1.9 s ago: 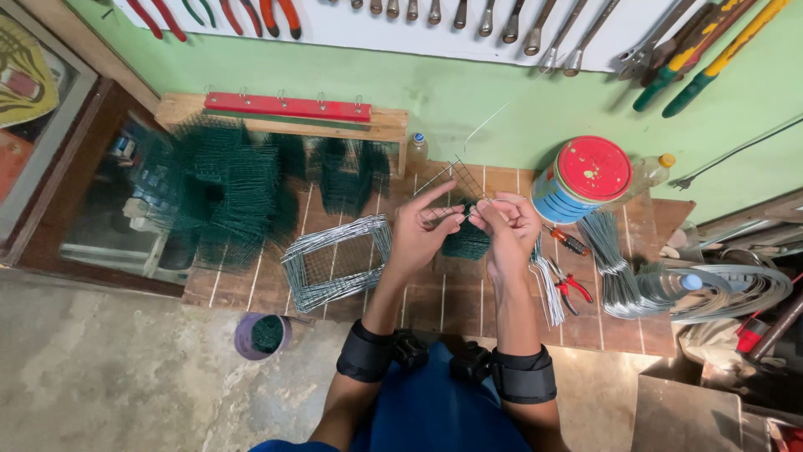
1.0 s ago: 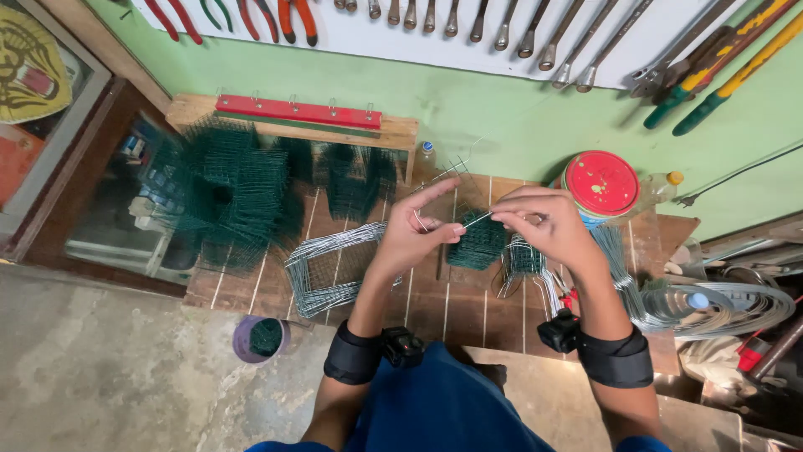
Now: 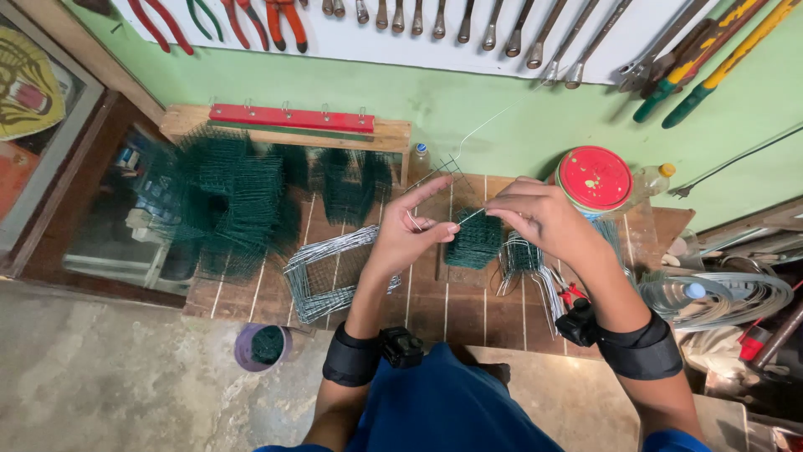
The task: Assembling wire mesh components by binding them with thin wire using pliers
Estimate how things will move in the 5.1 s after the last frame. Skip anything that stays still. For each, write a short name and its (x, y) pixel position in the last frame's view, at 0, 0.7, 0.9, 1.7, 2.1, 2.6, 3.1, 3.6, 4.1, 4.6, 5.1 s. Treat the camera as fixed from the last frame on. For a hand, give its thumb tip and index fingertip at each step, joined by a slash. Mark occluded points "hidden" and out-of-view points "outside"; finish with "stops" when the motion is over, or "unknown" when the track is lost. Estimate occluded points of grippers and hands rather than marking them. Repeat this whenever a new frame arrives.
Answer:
small green wire mesh panel: (448, 196) (450, 198) (451, 196) (452, 204) (470, 204) (466, 190) (442, 191) (441, 187) (448, 190) (453, 198) (466, 200)
bent silver wire: (455, 158) (458, 160) (460, 159) (462, 167) (482, 170) (470, 158) (446, 161) (442, 155) (457, 157) (463, 163) (476, 168)
red-handled pliers: (571, 294) (571, 294) (571, 294) (571, 294) (571, 294) (571, 294) (571, 293) (569, 293) (575, 271) (511, 231) (518, 225)
left hand: (453, 227)/(446, 178) (455, 232)/(450, 182) (456, 232)/(452, 184) (461, 236)/(454, 190) (480, 237)/(473, 192) (475, 220)/(461, 177) (454, 221)/(439, 181) (452, 215)/(435, 176) (462, 220)/(448, 180) (469, 234)/(457, 190) (478, 235)/(470, 191)
right hand: (498, 217)/(490, 207) (499, 218)/(494, 207) (496, 220)/(496, 209) (497, 219)/(521, 204) (511, 220)/(535, 215) (557, 258)/(564, 249) (559, 303)/(556, 275) (556, 307)/(579, 288) (576, 286)/(565, 269) (511, 229)/(497, 233) (513, 226)/(512, 228)

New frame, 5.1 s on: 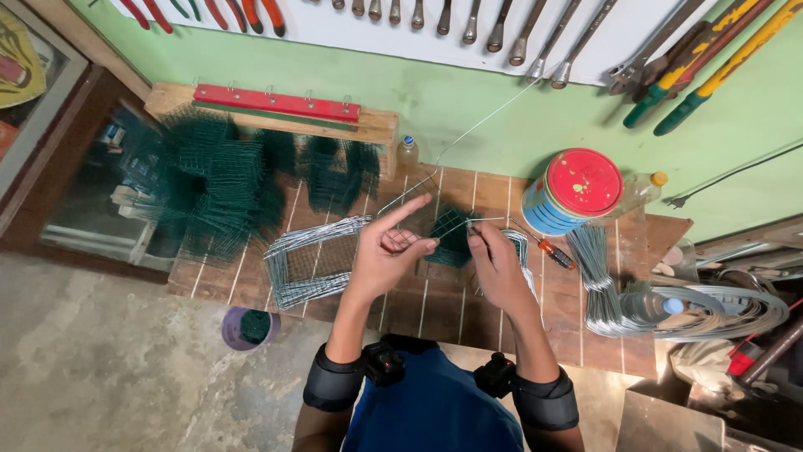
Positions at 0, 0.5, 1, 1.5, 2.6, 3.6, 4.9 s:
small green wire mesh panel: (422, 207) (423, 208) (417, 208) (404, 205) (373, 216) (366, 207) (359, 205)
bent silver wire: (433, 173) (434, 175) (429, 174) (416, 171) (404, 184) (383, 174) (371, 165)
red-handled pliers: (474, 236) (469, 235) (463, 238) (447, 232) (423, 207) (400, 208) (387, 209)
left hand: (432, 245)/(426, 198) (431, 245)/(427, 199) (426, 246)/(421, 197) (414, 241)/(409, 193) (375, 239)/(390, 199) (378, 221)/(371, 197) (373, 228)/(359, 190)
right hand: (471, 236)/(472, 238) (469, 236)/(469, 241) (464, 238)/(466, 237) (454, 235)/(457, 234) (424, 235)/(437, 212) (423, 214)/(419, 229) (414, 215)/(421, 231)

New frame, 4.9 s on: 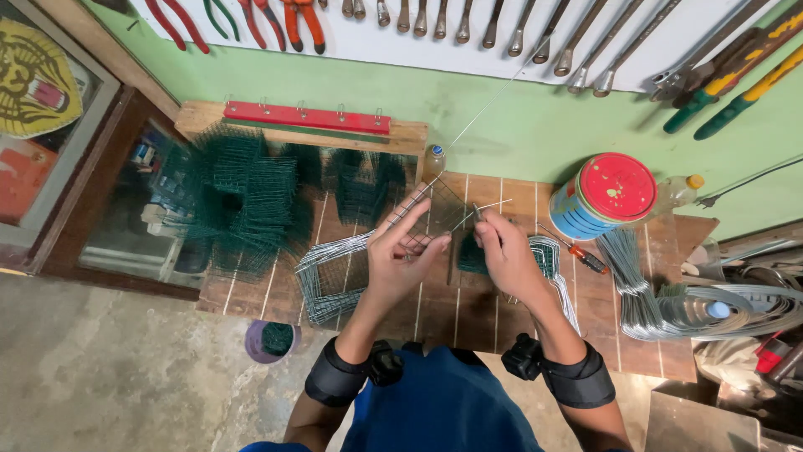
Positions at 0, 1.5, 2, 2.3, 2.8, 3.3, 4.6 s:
small green wire mesh panel: (428, 215) (422, 233) (425, 223) (422, 214) (436, 206) (485, 174) (531, 180)
bent silver wire: (440, 175) (439, 189) (440, 176) (419, 173) (445, 166) (517, 138) (566, 145)
red-handled pliers: (481, 220) (501, 223) (491, 226) (503, 235) (509, 220) (550, 215) (589, 216)
left hand: (442, 238)/(428, 200) (442, 258)/(425, 217) (444, 255)/(424, 202) (437, 245)/(411, 197) (450, 237)/(432, 189) (480, 209)/(473, 177) (526, 218)/(520, 182)
right hand: (480, 223)/(485, 239) (488, 242)/(496, 225) (488, 235)/(492, 220) (479, 232)/(484, 218) (484, 215)/(480, 215) (529, 200)/(526, 200) (573, 202)/(569, 201)

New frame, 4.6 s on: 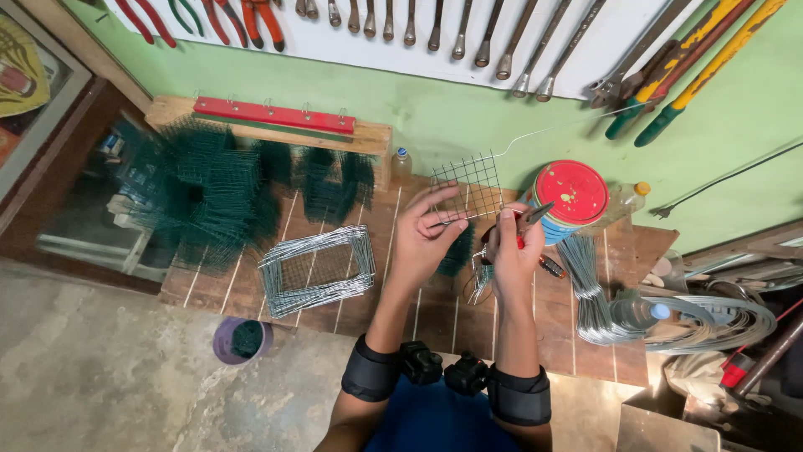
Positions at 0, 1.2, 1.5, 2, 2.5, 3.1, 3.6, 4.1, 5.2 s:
small green wire mesh panel: (468, 188) (481, 201) (482, 206) (474, 195) (476, 192) (460, 189) (467, 189) (473, 179) (477, 187)
bent silver wire: (499, 156) (486, 231) (445, 224) (439, 221) (445, 218) (430, 214) (437, 212) (453, 209) (455, 220)
red-handled pliers: (523, 223) (521, 219) (525, 217) (526, 217) (530, 208) (514, 206) (520, 208) (521, 228) (509, 240)
left hand: (463, 224)/(457, 189) (457, 232)/(454, 204) (454, 232)/(462, 217) (443, 222)/(445, 209) (451, 223)/(453, 211) (437, 218)/(441, 208) (444, 218)/(448, 210) (454, 213)/(455, 202) (458, 221)/(459, 214)
right hand: (508, 210)/(506, 209) (502, 212)/(498, 211) (502, 216)/(503, 210) (506, 211)/(502, 212) (514, 194)/(509, 198) (499, 195)/(495, 195) (505, 192)/(499, 197) (491, 222)/(504, 204) (484, 230)/(493, 225)

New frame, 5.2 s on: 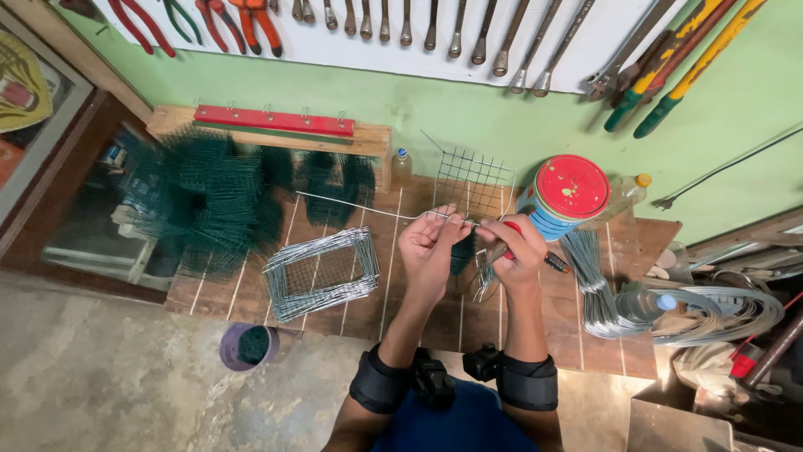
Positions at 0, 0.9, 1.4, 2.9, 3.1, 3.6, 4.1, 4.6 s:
small green wire mesh panel: (472, 185) (475, 187) (476, 189) (442, 189) (438, 190) (430, 191) (441, 196) (437, 195)
bent silver wire: (452, 218) (459, 219) (461, 220) (438, 226) (437, 226) stops
red-handled pliers: (506, 236) (516, 229) (521, 225) (476, 223) (474, 223) (469, 225) (471, 225) (478, 222)
left hand: (455, 219)/(455, 213) (462, 219)/(463, 212) (464, 221)/(464, 215) (452, 218)/(441, 205) (450, 219)/(440, 206) (445, 221)/(435, 206) (446, 224)/(440, 208) (450, 224)/(442, 209)
right hand: (481, 227)/(489, 222) (494, 221)/(493, 220) (495, 222)/(496, 218) (475, 226)/(472, 222) (474, 224)/(472, 218) (467, 225)/(467, 223) (465, 228)/(477, 227) (474, 229)/(483, 218)

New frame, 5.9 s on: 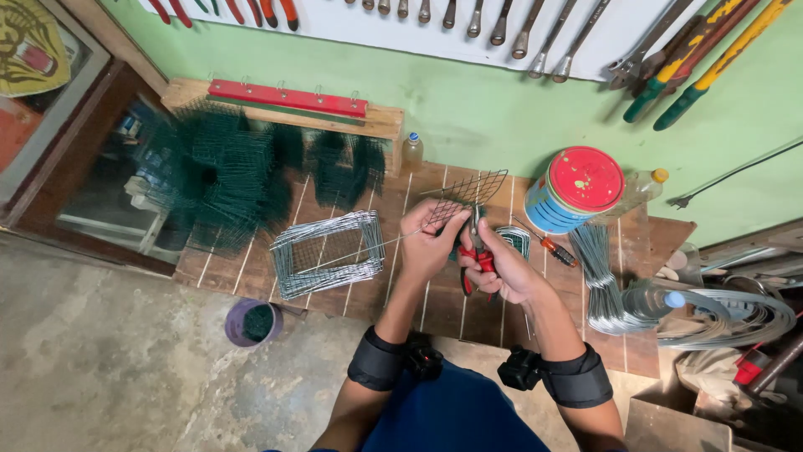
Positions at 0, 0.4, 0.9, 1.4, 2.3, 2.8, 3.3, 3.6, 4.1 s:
small green wire mesh panel: (462, 197) (460, 191) (468, 206) (464, 200) (461, 193) (450, 178) (445, 182) stops
red-handled pliers: (477, 249) (475, 249) (481, 251) (475, 250) (473, 248) (476, 218) stops
right hand: (485, 219)/(472, 249) (484, 220)/(473, 246) (491, 220)/(476, 250) (484, 219)/(472, 247) (481, 220)/(471, 247) (470, 219)/(464, 232) (474, 219)/(482, 227) (470, 221)/(472, 217) (478, 221)/(471, 218)

